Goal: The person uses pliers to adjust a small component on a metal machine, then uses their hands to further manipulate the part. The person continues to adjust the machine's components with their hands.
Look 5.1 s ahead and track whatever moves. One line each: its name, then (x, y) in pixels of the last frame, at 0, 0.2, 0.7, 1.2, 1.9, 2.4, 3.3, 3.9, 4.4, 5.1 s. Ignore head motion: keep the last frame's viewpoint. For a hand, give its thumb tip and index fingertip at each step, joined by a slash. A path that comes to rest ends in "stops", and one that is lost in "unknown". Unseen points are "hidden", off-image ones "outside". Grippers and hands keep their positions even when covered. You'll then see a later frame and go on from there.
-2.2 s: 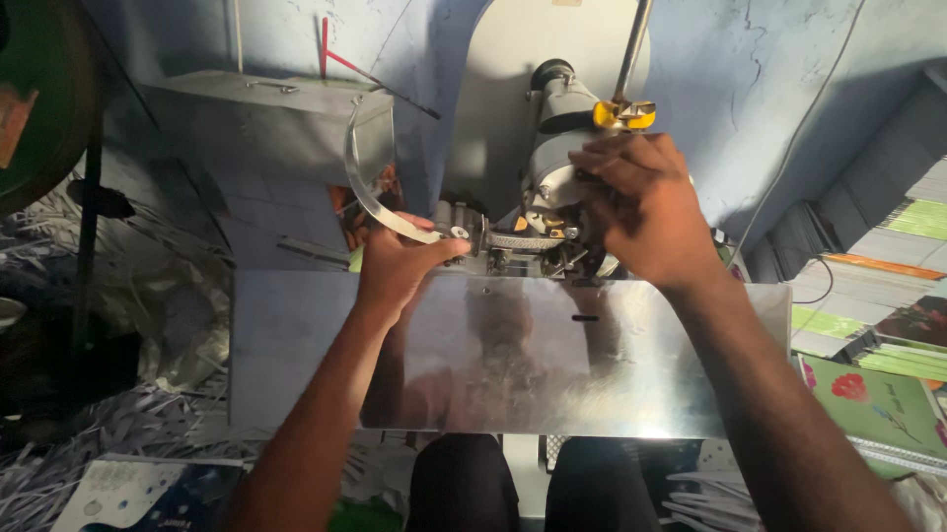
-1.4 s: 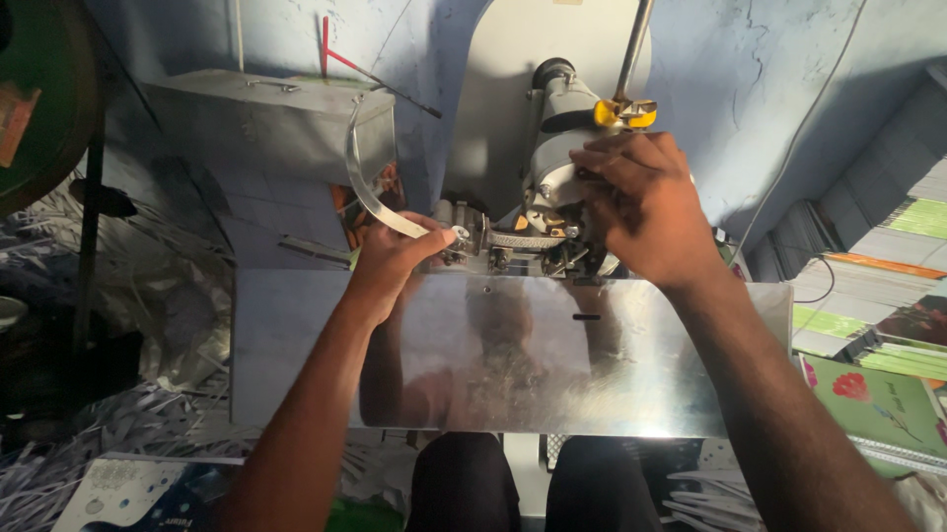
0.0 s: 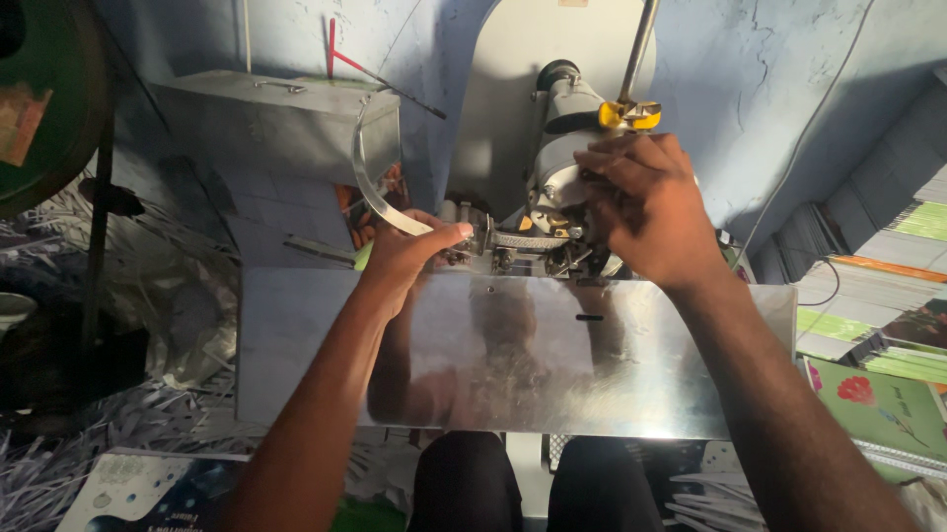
left hand: (463, 230)/(445, 230) (462, 229)/(445, 230) (465, 229)/(444, 230) (460, 230)/(445, 232) (458, 242)/(447, 231) (462, 246)/(449, 232) (453, 238)/(448, 234) (466, 247)/(451, 232) (444, 227)/(443, 233) (459, 239)/(450, 233)

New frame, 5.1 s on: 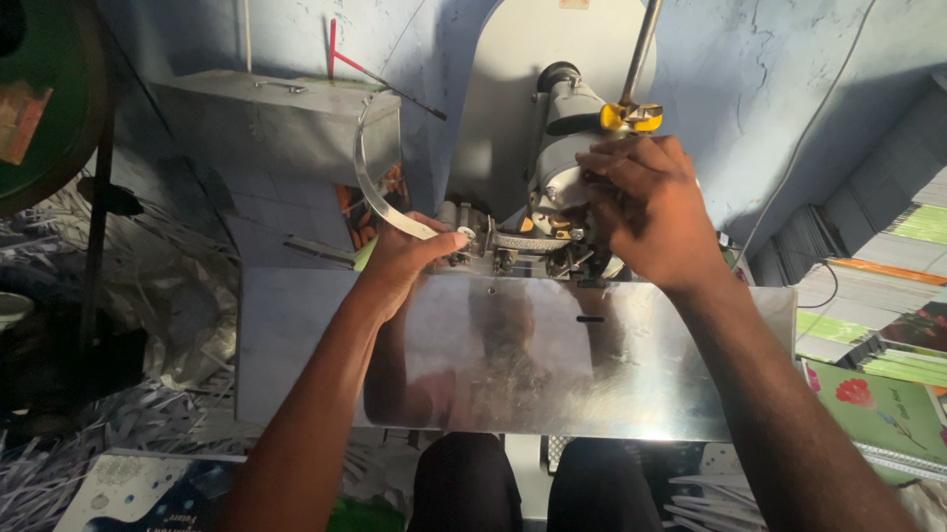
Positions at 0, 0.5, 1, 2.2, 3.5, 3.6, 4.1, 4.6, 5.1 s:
left hand: (459, 240)/(450, 234) (465, 246)/(450, 233) (465, 227)/(437, 225) (462, 226)/(440, 228) (474, 246)/(454, 231) (473, 248)/(455, 232) (473, 243)/(455, 233) (428, 208)/(427, 214) (376, 144)/(372, 169)

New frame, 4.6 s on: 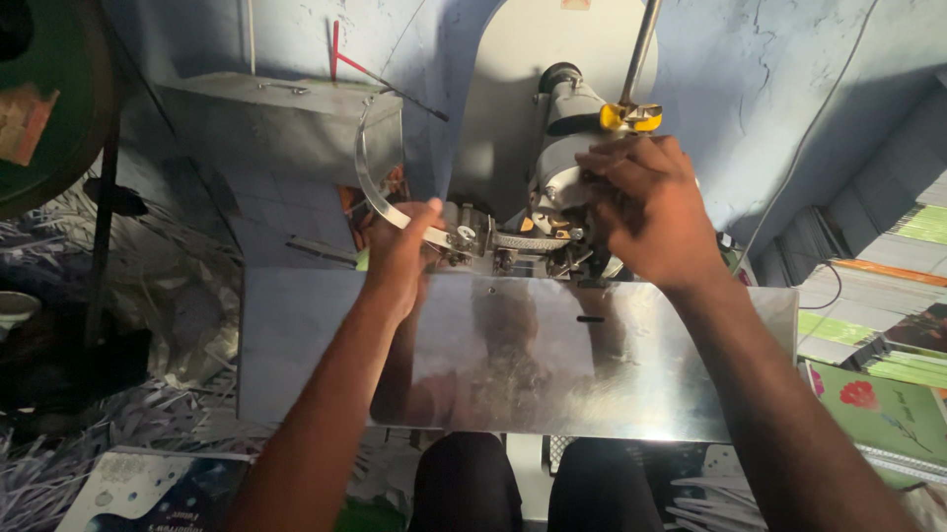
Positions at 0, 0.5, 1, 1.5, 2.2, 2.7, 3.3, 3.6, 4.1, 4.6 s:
left hand: (430, 209)/(429, 216) (378, 146)/(374, 171) (373, 151)/(371, 169) (370, 141)/(369, 179) (399, 120)/(392, 141) (400, 84)/(384, 134) (397, 96)/(390, 137) (416, 111)/(393, 135) (417, 108)/(374, 131) (401, 109)/(376, 131)
right hand: (602, 205)/(584, 162) (598, 205)/(587, 164) (599, 203)/(587, 163) (598, 204)/(587, 165) (603, 206)/(589, 166) (605, 210)/(591, 167) (603, 212)/(589, 169) (604, 214)/(594, 169) (605, 219)/(592, 174) (612, 219)/(595, 178)

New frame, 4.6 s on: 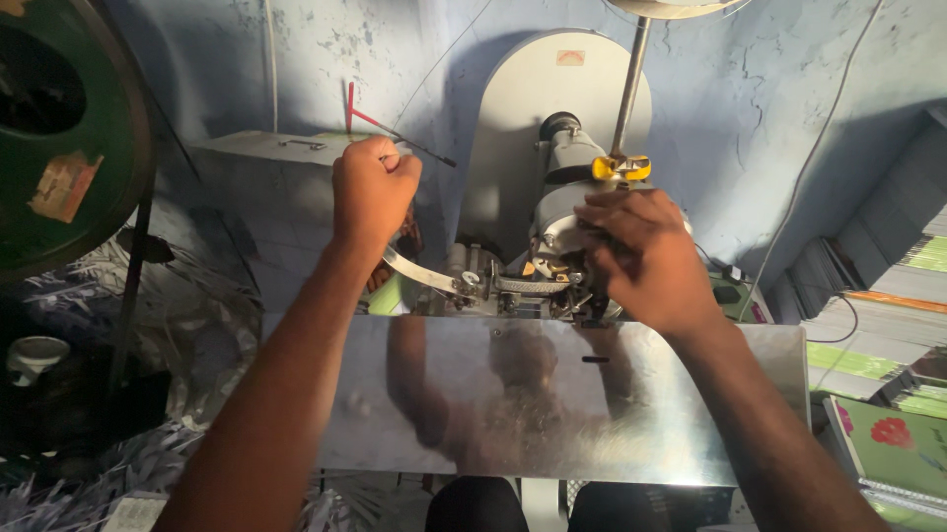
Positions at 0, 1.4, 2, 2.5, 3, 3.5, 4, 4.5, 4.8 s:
left hand: (406, 158)/(384, 179) (402, 154)/(380, 176) (400, 155)/(379, 175) (400, 156)/(377, 177) (403, 157)/(378, 175) (402, 158)/(378, 175) (410, 159)/(370, 121) (500, 157)/(488, 106) (567, 170)/(557, 139)
right hand: (602, 255)/(584, 217) (672, 264)/(696, 222) (674, 277)/(699, 235) (693, 295)/(697, 243) (680, 321)/(694, 329) (677, 315)/(685, 329) (674, 317)/(680, 326) (674, 318)/(676, 324) (671, 317)/(674, 321)

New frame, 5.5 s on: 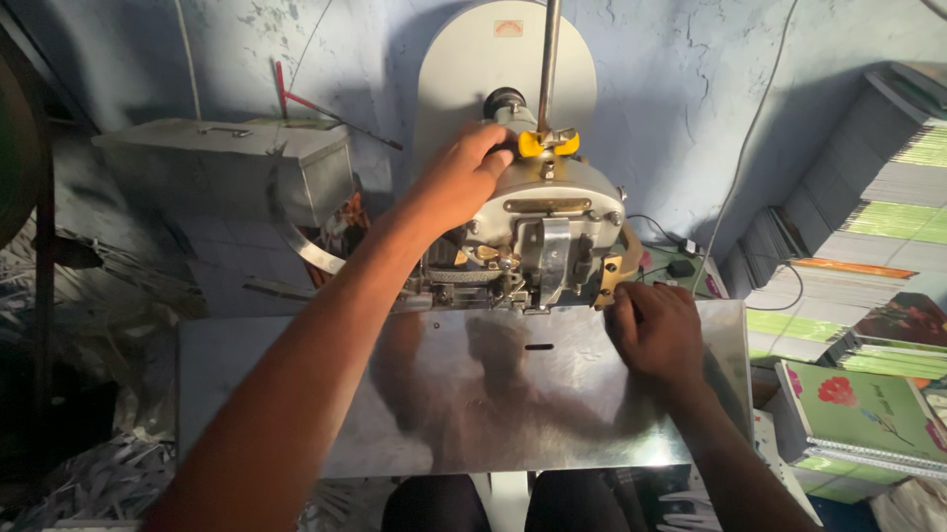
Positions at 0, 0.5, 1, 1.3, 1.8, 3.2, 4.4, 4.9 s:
yellow and black handled pliers: (545, 143) (560, 142) (516, 73) (513, 67) (554, 93) (608, 204) (607, 194) (602, 194)
left hand: (508, 153)/(508, 136) (521, 143)/(526, 122) (491, 106)/(492, 103) (497, 99)/(502, 100) (564, 129)/(549, 121) (537, 180)/(535, 151) (547, 160)/(548, 159) (548, 159)/(549, 157)
right hand: (617, 298)/(619, 295) (616, 297)/(619, 296) (617, 293)/(618, 289) (645, 280)/(640, 268) (589, 216)/(616, 166) (608, 250)/(621, 202) (608, 241)/(615, 202) (596, 233)/(614, 225)

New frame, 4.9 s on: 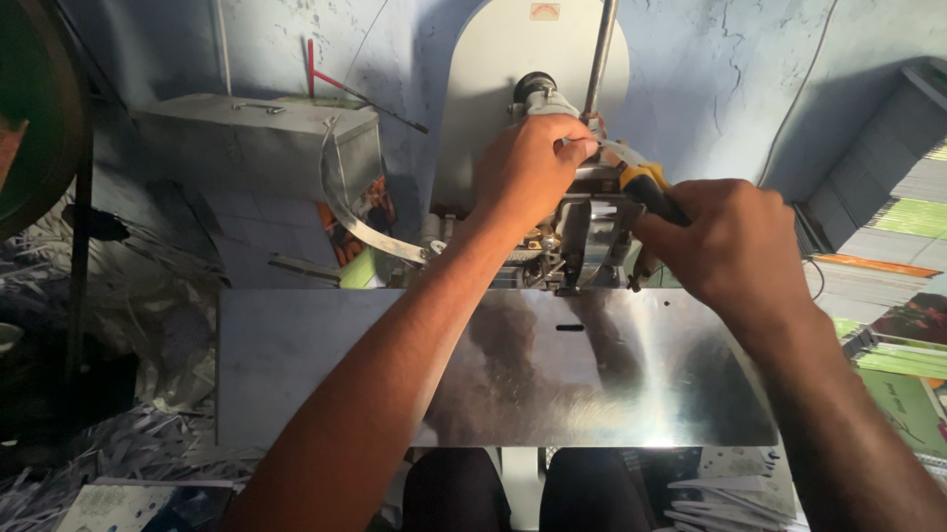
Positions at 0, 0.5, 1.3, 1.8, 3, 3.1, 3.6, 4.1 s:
right hand: (636, 219)/(653, 213) (654, 227)/(660, 226) (667, 222)/(670, 180) (665, 220)/(671, 181) (668, 222)/(668, 190) (668, 224)/(673, 193) (665, 204)/(676, 194) (666, 201)/(679, 192)

